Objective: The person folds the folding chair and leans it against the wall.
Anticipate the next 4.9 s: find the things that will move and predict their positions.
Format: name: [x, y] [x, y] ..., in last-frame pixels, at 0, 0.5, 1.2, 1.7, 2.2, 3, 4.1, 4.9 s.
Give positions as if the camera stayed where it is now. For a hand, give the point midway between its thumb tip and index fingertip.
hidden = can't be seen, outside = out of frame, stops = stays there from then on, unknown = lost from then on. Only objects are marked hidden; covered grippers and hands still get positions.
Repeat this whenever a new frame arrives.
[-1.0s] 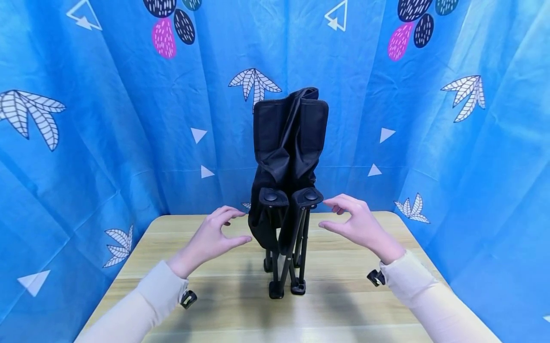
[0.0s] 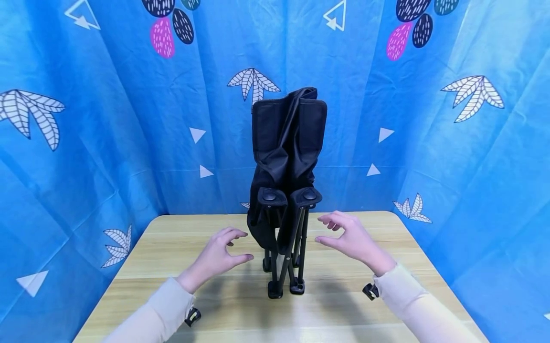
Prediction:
left hand: [246, 247] [248, 254] [253, 265] [257, 271] [263, 277] [272, 282] [273, 287] [270, 296]
right hand: [314, 231] [312, 239] [308, 250] [306, 257] [304, 264] [297, 271] [294, 276] [297, 291]

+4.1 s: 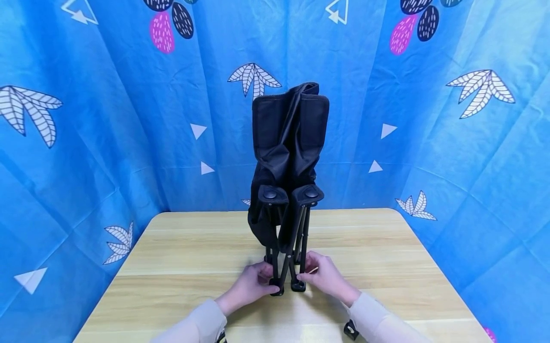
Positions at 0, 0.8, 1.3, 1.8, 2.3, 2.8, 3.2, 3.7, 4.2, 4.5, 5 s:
black folding chair: [288, 179] [288, 179] [288, 179] [288, 179] [289, 178] [288, 175] [288, 172] [288, 167] [288, 164] [287, 163] [287, 159]
left hand: [274, 284] [271, 294] [273, 296] [272, 298] [273, 295] [273, 289] [273, 283] [273, 276] [273, 269] [273, 266] [273, 260]
right hand: [295, 274] [299, 288] [298, 292] [295, 292] [295, 289] [295, 284] [294, 279] [294, 272] [294, 266] [294, 263] [294, 257]

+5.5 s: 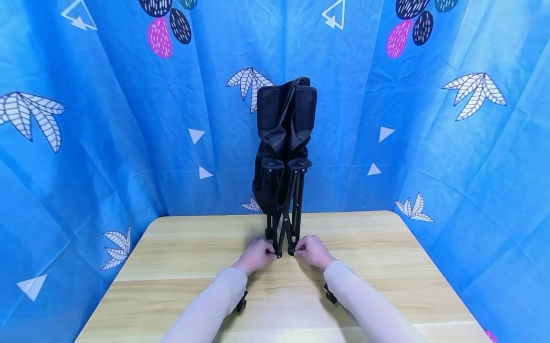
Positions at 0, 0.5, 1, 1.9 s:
left hand: [272, 258] [272, 253] [272, 249] [272, 246]
right hand: [292, 255] [291, 250] [291, 247] [290, 243]

